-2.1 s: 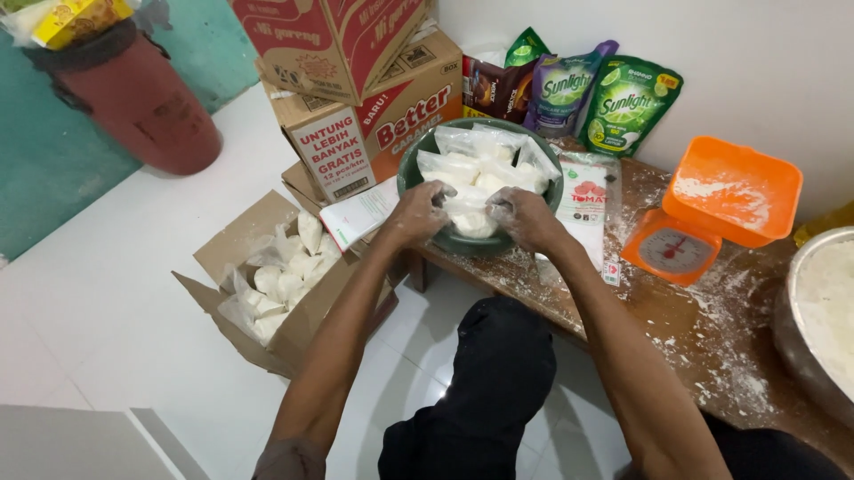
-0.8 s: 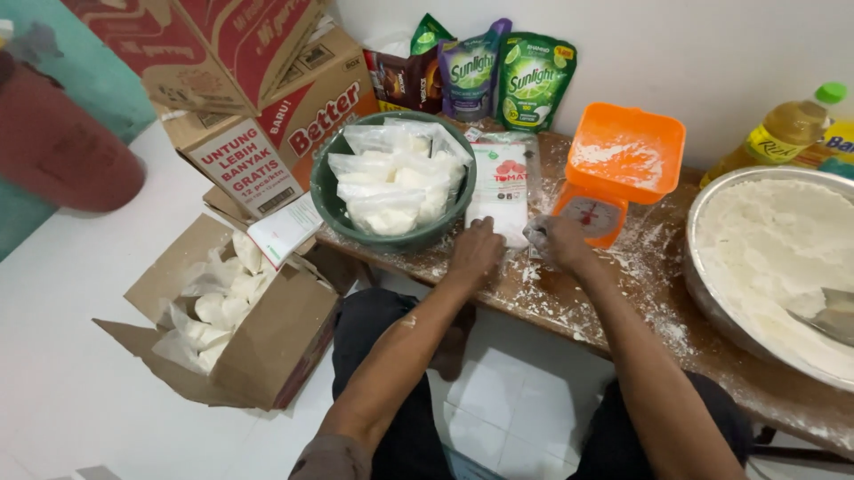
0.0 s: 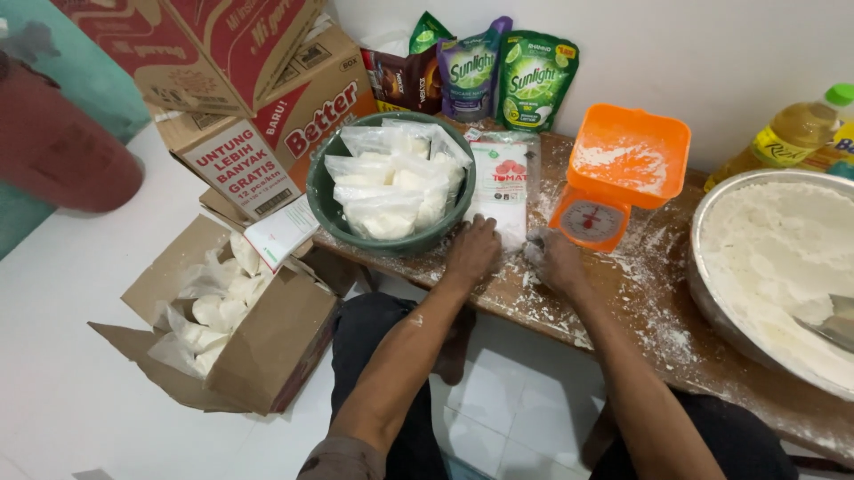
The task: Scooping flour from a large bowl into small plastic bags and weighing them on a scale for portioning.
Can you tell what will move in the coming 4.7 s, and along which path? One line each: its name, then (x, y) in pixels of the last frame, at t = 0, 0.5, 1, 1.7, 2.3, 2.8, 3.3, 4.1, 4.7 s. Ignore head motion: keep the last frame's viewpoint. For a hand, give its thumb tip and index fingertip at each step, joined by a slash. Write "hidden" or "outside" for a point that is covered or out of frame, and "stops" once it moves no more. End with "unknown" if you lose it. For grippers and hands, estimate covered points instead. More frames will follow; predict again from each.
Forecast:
small clear plastic bag: hidden hidden (511, 228) (541, 232) (640, 269) (670, 272) (622, 227) (658, 280) (667, 255)
left hand: (492, 247)/(491, 246) (501, 241)/(496, 245) (513, 211)/(505, 211) (560, 197)/(561, 193) (646, 217)/(652, 208) (678, 226)/(685, 225) (578, 165)/(576, 169) (656, 268)/(644, 262) (644, 254)/(644, 257)
right hand: (523, 256)/(527, 244) (529, 246)/(532, 237) (535, 237)/(537, 227) (550, 230)/(562, 195) (702, 228)/(690, 223) (748, 226)/(735, 227) (665, 269)/(654, 266) (677, 259)/(702, 222) (676, 245)/(713, 199)

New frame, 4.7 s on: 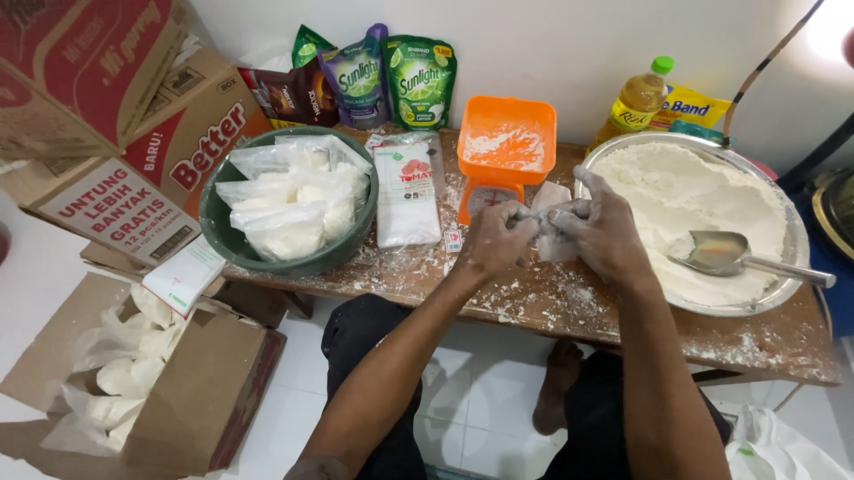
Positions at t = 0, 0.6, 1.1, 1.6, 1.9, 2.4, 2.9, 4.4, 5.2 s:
small clear plastic bag: (551, 224) (542, 229) (534, 234) (537, 209) (536, 213) (528, 223) (537, 226) (528, 217) (532, 219)
left hand: (534, 227)/(535, 230) (524, 214)/(513, 225) (518, 219)/(518, 216) (508, 211)/(502, 199) (517, 208)/(516, 203) (505, 190)/(506, 198) (506, 202)/(506, 203) (510, 211)/(508, 215) (504, 219)/(501, 200)
right hand: (552, 213)/(576, 167) (558, 224)/(583, 164) (549, 229)/(556, 166) (564, 221)/(562, 209) (554, 208)/(550, 199) (554, 214)/(569, 180) (575, 200)/(581, 183) (535, 215)/(535, 221) (559, 229)/(568, 237)

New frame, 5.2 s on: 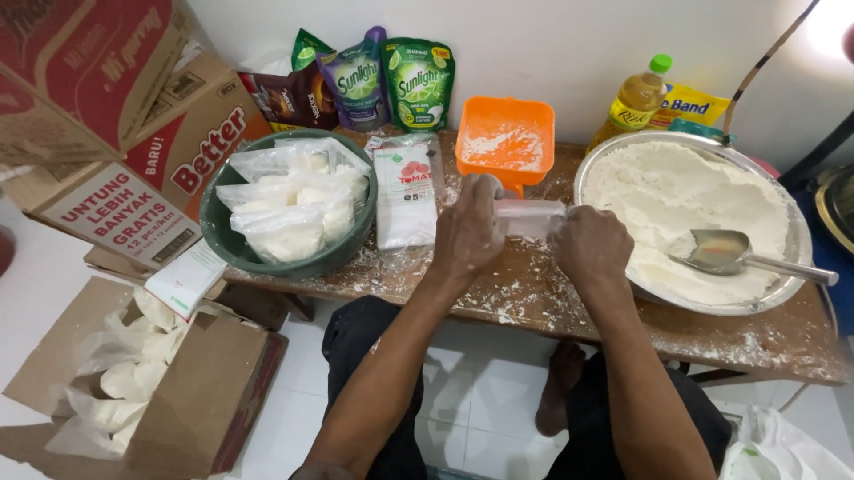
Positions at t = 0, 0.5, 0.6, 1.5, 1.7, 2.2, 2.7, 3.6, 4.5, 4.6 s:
small clear plastic bag: (530, 219) (525, 208) (527, 207) (515, 198) (513, 200) (533, 224) (522, 209) (530, 209) stops
left hand: (502, 219)/(499, 200) (503, 204)/(495, 204) (507, 203)/(497, 186) (494, 183)/(493, 180) (486, 186)/(489, 187) (496, 195)/(495, 203) (502, 216)/(493, 196) (510, 212)/(502, 213) (513, 223)/(499, 205) (507, 219)/(501, 205)
right hand: (557, 228)/(567, 236) (550, 211)/(554, 205) (551, 204)/(561, 195) (535, 207)/(537, 204) (536, 211)/(534, 210) (562, 199)/(555, 205) (539, 211)/(548, 197) (552, 207)/(560, 186) (556, 219)/(570, 198) (558, 215)/(572, 196)

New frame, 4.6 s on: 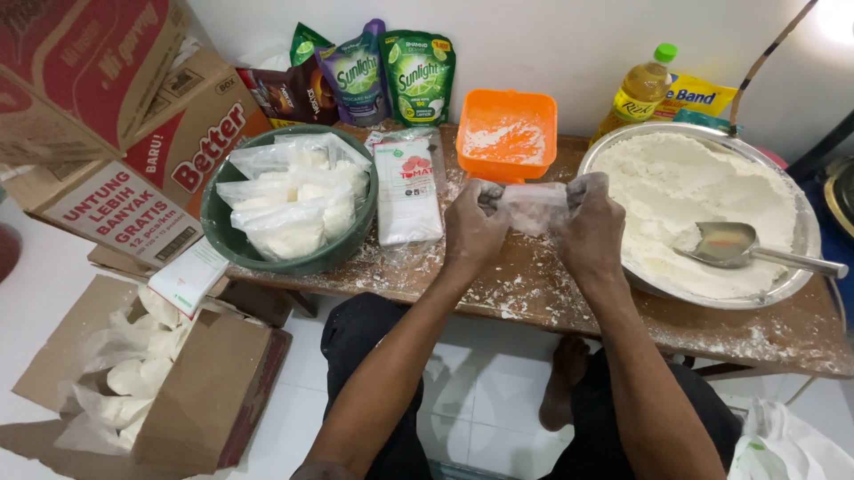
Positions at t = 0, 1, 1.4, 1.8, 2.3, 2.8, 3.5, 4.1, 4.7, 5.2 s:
small clear plastic bag: (534, 208) (525, 227) (516, 232) (532, 229) (523, 241) (496, 278) (537, 213) (565, 199) (571, 180) (590, 200)
left hand: (507, 214)/(501, 200) (501, 201)/(499, 205) (493, 195)/(491, 199) (496, 192)/(493, 201) (499, 231)/(489, 228) (472, 289)/(462, 281) (533, 230)/(524, 231) (547, 186)/(533, 204) (569, 208)/(555, 186) (604, 201)/(591, 203)
right hand: (559, 209)/(573, 190) (555, 204)/(550, 203) (546, 196)/(545, 199) (569, 193)/(569, 186) (544, 204)/(546, 195) (509, 249)/(504, 252) (545, 196)/(555, 172) (562, 213)/(585, 179) (599, 200)/(609, 198) (614, 204)/(630, 202)

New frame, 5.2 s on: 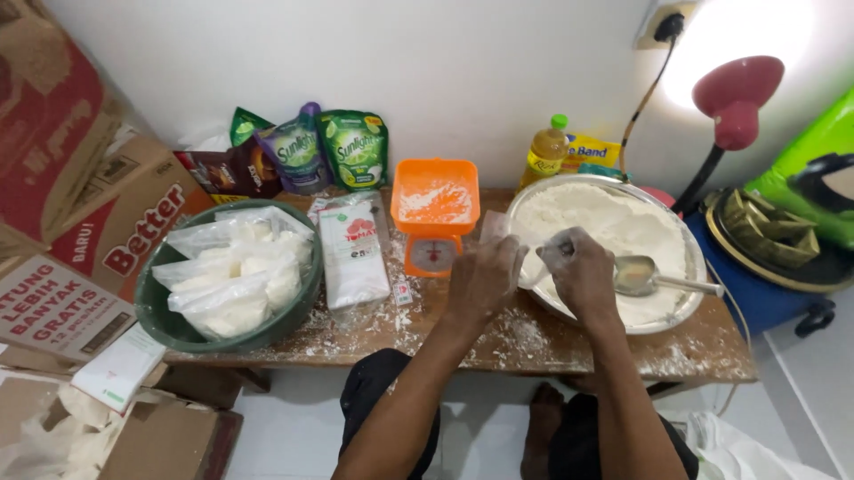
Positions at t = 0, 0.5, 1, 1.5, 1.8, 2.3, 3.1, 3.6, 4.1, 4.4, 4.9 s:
small clear plastic bag: (514, 251) (543, 260) (544, 249) (553, 225) (563, 225) (584, 231) (577, 221) (574, 220) (583, 234) (596, 247) (622, 250)
metal flour scoop: (638, 276) (638, 276) (638, 276) (634, 278) (645, 258) (664, 254) (615, 248) (595, 243) (672, 252) (668, 261) (659, 269)
left hand: (523, 252)/(513, 255) (517, 261)/(528, 234) (532, 239)/(525, 248) (539, 206)/(532, 208) (549, 206)/(544, 216) (561, 210)/(556, 216) (555, 204)/(554, 210) (551, 205)/(549, 209) (567, 213)/(566, 221) (583, 225)/(581, 233) (608, 241)/(608, 240)
right hand: (536, 252)/(549, 248) (567, 253)/(569, 248) (563, 247)/(569, 239) (668, 278)/(661, 286) (677, 270)/(675, 273) (709, 269)/(707, 265) (646, 274)/(647, 276) (624, 273)/(619, 268) (707, 273)/(701, 277) (734, 306)/(710, 279) (702, 290)/(708, 307)

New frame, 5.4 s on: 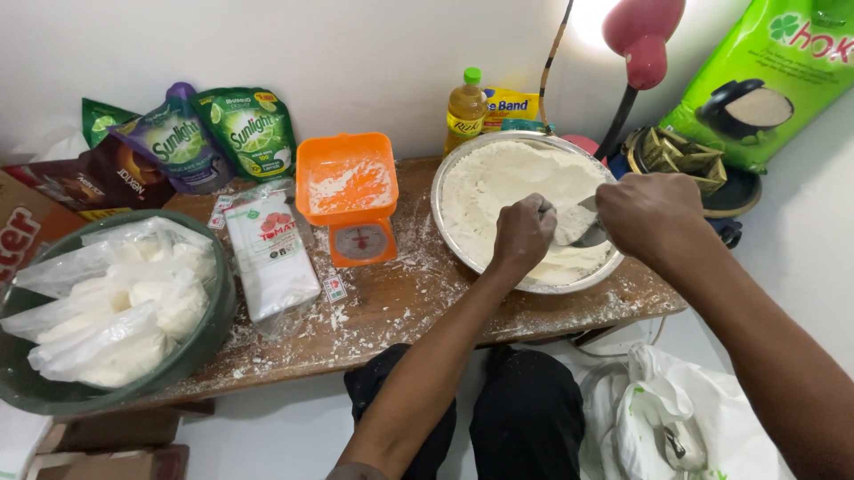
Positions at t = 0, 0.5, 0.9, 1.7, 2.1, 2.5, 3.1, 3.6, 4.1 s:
small clear plastic bag: (564, 220) (560, 214) (555, 202) (546, 206) (547, 209) (564, 207) (502, 184) (375, 140) (333, 146)
metal flour scoop: (584, 224) (571, 216) (602, 189) (568, 236) stops
left hand: (550, 213)/(551, 220) (550, 207)/(551, 212) (534, 195)/(540, 200) (529, 184)/(532, 184) (537, 185)/(534, 185) (543, 202)/(544, 207) (484, 154)/(485, 156) (356, 94)/(346, 114) (322, 105)/(300, 118)
right hand: (625, 212)/(635, 239) (601, 188)/(599, 207) (658, 176)/(655, 193) (605, 237)/(605, 242) (565, 202)/(562, 213) (586, 185)/(582, 196) (535, 155)/(533, 171) (409, 115)/(408, 132) (350, 131)/(351, 141)

